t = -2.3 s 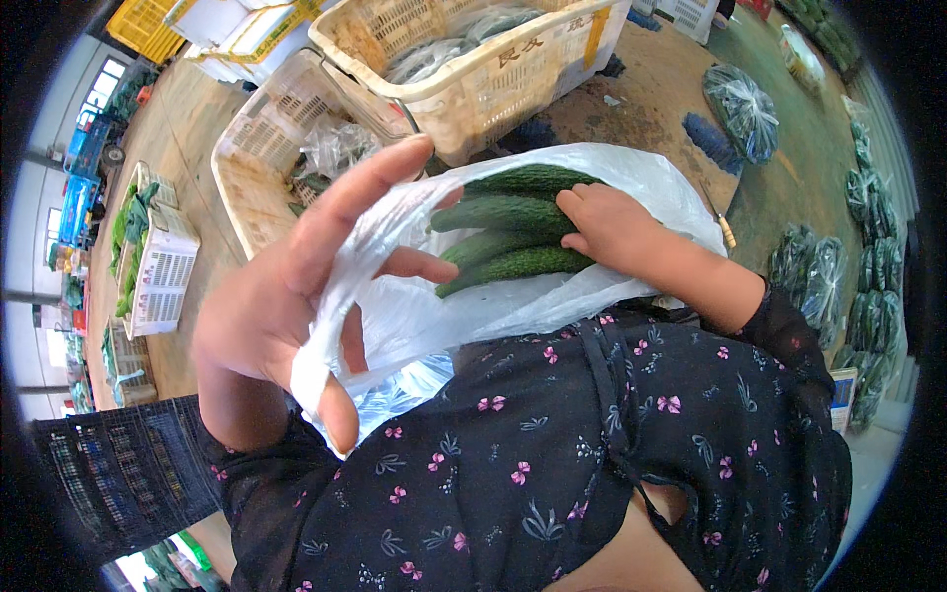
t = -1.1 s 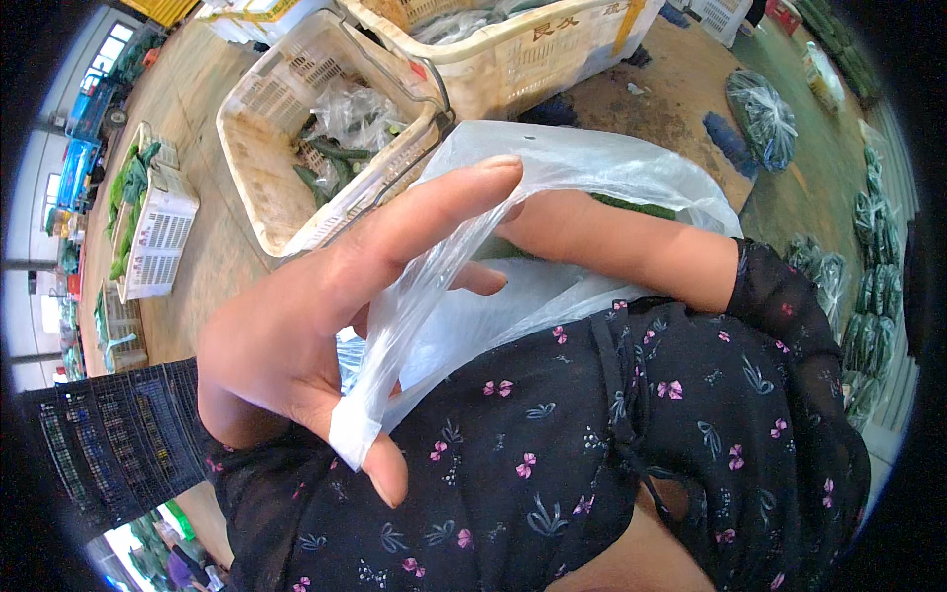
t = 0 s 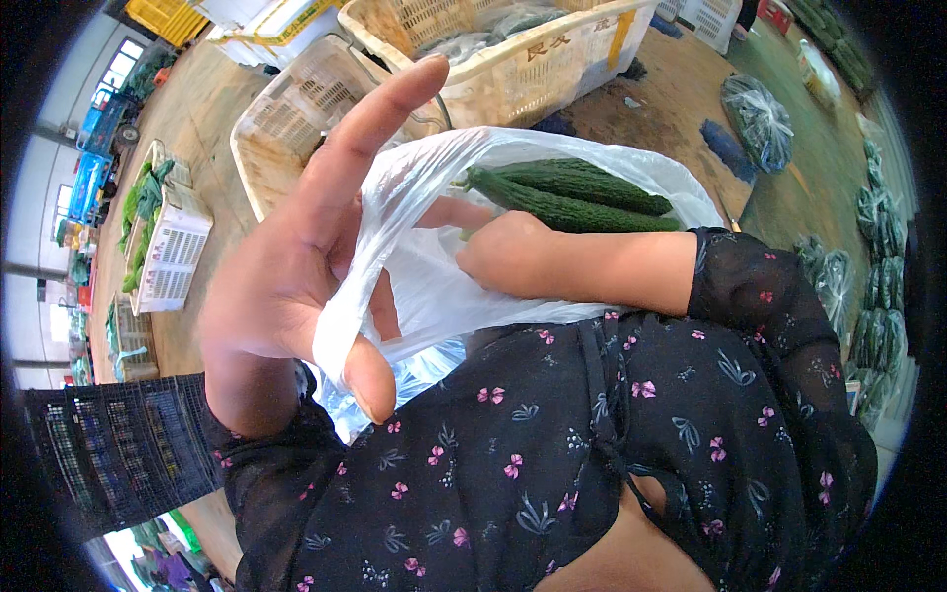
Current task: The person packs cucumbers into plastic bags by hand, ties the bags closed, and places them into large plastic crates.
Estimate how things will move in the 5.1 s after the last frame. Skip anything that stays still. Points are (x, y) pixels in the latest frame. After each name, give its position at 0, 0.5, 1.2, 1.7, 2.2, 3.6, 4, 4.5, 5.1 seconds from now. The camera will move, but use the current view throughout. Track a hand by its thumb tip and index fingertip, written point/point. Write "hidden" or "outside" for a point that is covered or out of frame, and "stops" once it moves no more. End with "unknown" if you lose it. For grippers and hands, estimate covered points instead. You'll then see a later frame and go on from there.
white plastic bag of cucumbers: (533, 222) (523, 251) (566, 249) (588, 251) (670, 201) (862, 300) (577, 349) (535, 289) (531, 270)
left hand: (348, 489)/(406, 79) (341, 477)/(406, 114) (319, 390)/(316, 122) (363, 440)/(285, 157) (287, 148)/(311, 144) (380, 150)/(433, 149) (595, 259)/(603, 192) (556, 138)/(585, 209) (531, 183)/(527, 171)
right hand: (493, 274)/(492, 266) (511, 242)/(489, 230) (749, 284)/(726, 225) (771, 257)/(786, 197) (785, 221)/(770, 164) (859, 193)/(853, 85) (553, 258)/(471, 272) (592, 191)/(593, 157) (488, 119)/(463, 105)

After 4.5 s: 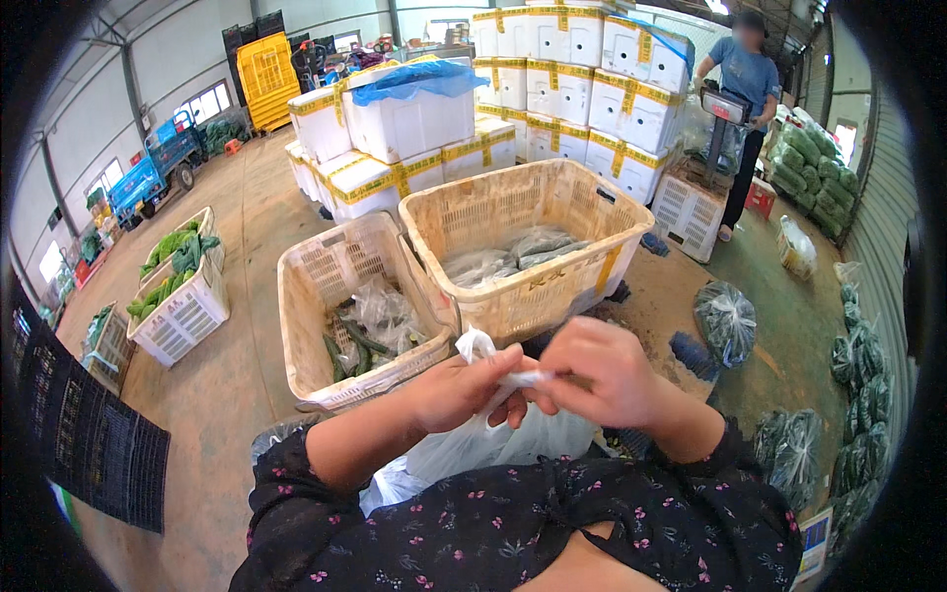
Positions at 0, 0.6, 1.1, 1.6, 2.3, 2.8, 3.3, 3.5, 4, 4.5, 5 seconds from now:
white plastic bag of cucumbers: (496, 441) (499, 435) (498, 431) (469, 428) (494, 449) (502, 425) (528, 421) (454, 425) (392, 473) (409, 467) (409, 467)
left hand: (523, 359)/(536, 403) (506, 383)/(504, 376) (448, 478)/(438, 474) (536, 415)/(527, 400) (508, 393)/(515, 383) (496, 443)/(487, 434) (477, 434)/(468, 416) (414, 443)/(406, 430) (362, 482)/(348, 467) (396, 360)/(391, 345) (502, 273)/(500, 267)
right hand: (537, 391)/(540, 372) (489, 340)/(476, 328) (563, 363)/(565, 356) (514, 424)/(513, 388) (498, 355)/(484, 362) (544, 366)/(546, 353) (580, 375)/(574, 362) (581, 357)/(575, 347) (575, 381)/(571, 371) (584, 425)/(583, 416) (593, 450)/(593, 442)

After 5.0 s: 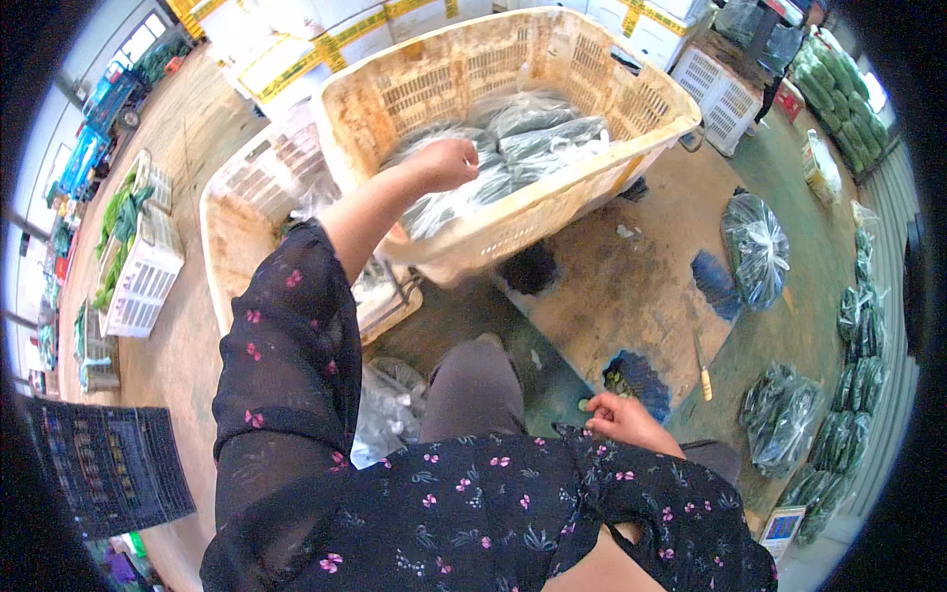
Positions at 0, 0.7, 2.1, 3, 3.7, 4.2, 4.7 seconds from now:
white plastic bag of cucumbers: (559, 152) (559, 152) (589, 150) (605, 284) (511, 477) (510, 493) (530, 435)
left hand: (474, 176)/(471, 165) (480, 259)/(468, 239) (576, 166)/(563, 157) (468, 244)/(505, 189) (462, 397)/(488, 362) (471, 441)/(491, 391) (495, 477)/(495, 465)
right hand: (590, 426)/(591, 411) (595, 419)/(595, 408) (595, 415)/(590, 403) (667, 324)/(602, 297) (571, 373)/(525, 355) (562, 389)/(519, 374) (607, 394)/(576, 379)

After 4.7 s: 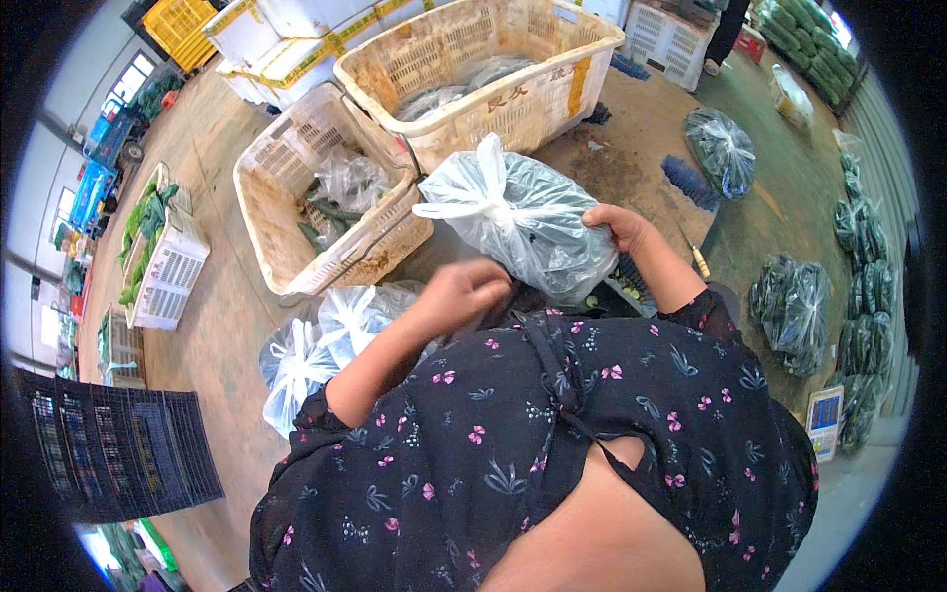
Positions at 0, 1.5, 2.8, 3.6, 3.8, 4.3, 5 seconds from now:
white plastic bag of cucumbers: (521, 222) (494, 261) (513, 263) (469, 231) (465, 223) (467, 205) (477, 231)
left hand: (504, 292)/(504, 287) (477, 265)/(462, 261) (468, 236)/(465, 209) (353, 198)/(372, 193) (341, 183)/(362, 172) (287, 145)/(313, 133) (282, 307)/(272, 223)
right hand: (586, 216)/(561, 219) (485, 224)/(490, 218) (531, 220)/(529, 207) (643, 109)/(628, 97) (679, 118)/(639, 92) (717, 103)/(617, 42) (732, 404)/(674, 218)

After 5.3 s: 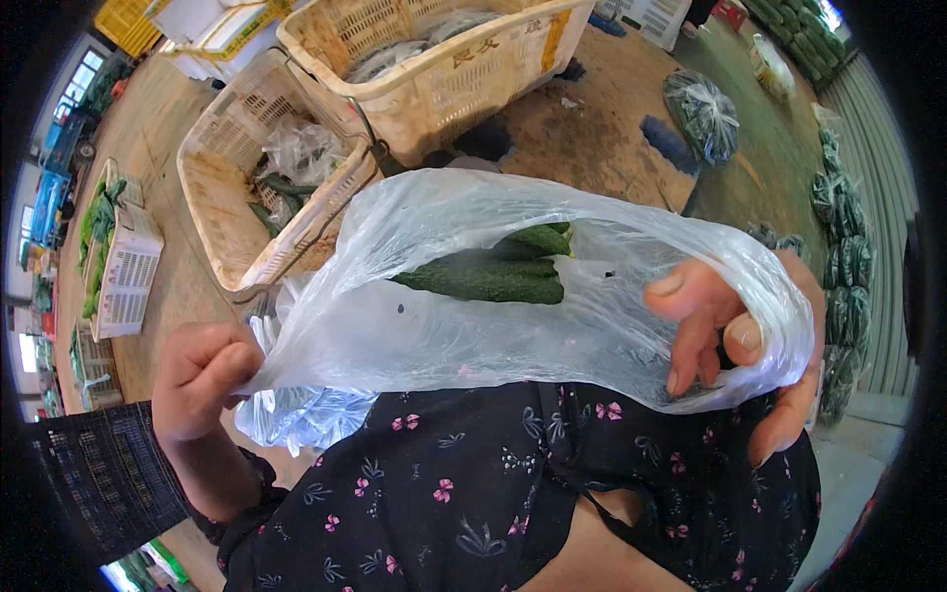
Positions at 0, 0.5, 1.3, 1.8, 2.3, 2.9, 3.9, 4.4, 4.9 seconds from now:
white plastic bag of cucumbers: (496, 281) (456, 270) (398, 290) (413, 145) (454, 194) (473, 219) (409, 269) (418, 234) (433, 244)
left hand: (236, 344)/(247, 359) (248, 356)/(200, 202) (265, 517)/(268, 245) (164, 342)/(187, 67) (334, 368)/(271, 163) (341, 410)/(276, 187) (288, 464)/(215, 255) (476, 377)/(526, 259) (464, 192)/(501, 255)
right hand: (749, 446)/(722, 317) (735, 364)/(667, 207) (795, 405)/(811, 297) (843, 144)/(791, 50) (711, 231)/(684, 118) (706, 333)/(705, 186) (762, 393)/(782, 202) (525, 391)/(516, 374) (515, 228)/(509, 196)

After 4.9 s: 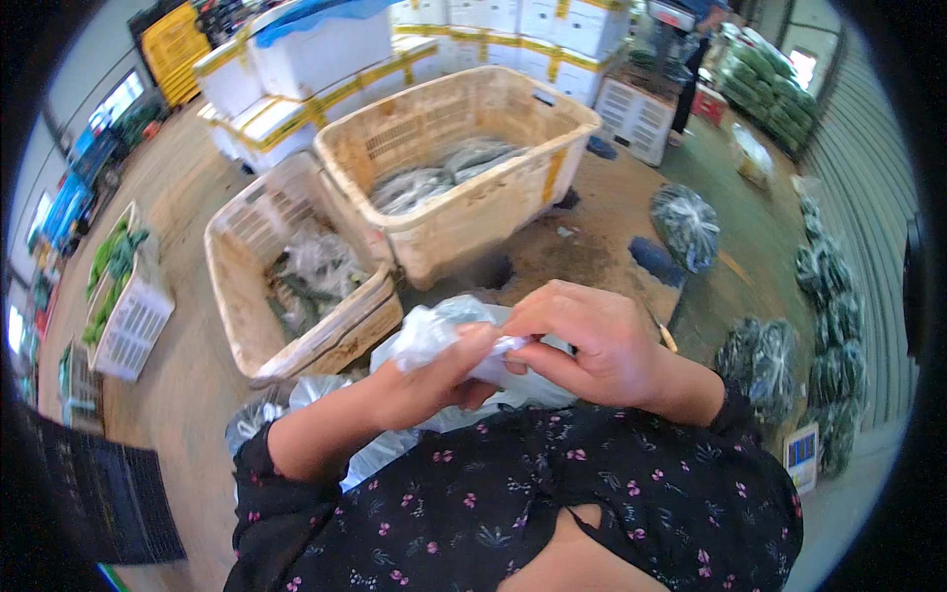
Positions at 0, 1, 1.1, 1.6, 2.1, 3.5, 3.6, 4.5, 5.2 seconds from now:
white plastic bag of cucumbers: (466, 363) (585, 384) (550, 374) (533, 380) (528, 391) (469, 385) (465, 374) (346, 448) (369, 391)
left hand: (491, 327)/(513, 373) (416, 350)/(396, 351) (410, 383)/(389, 379) (327, 337)/(360, 345) (410, 324)/(418, 328) (451, 375)/(455, 348) (416, 371)/(413, 346) (323, 447)/(309, 438) (395, 246)/(388, 219)
right hand: (526, 353)/(523, 332) (402, 256)/(416, 248) (448, 250)/(456, 247) (498, 305)/(499, 272) (452, 367)/(441, 330) (531, 348)/(520, 324) (570, 307)/(562, 294) (546, 334)/(544, 311) (578, 364)/(574, 352)

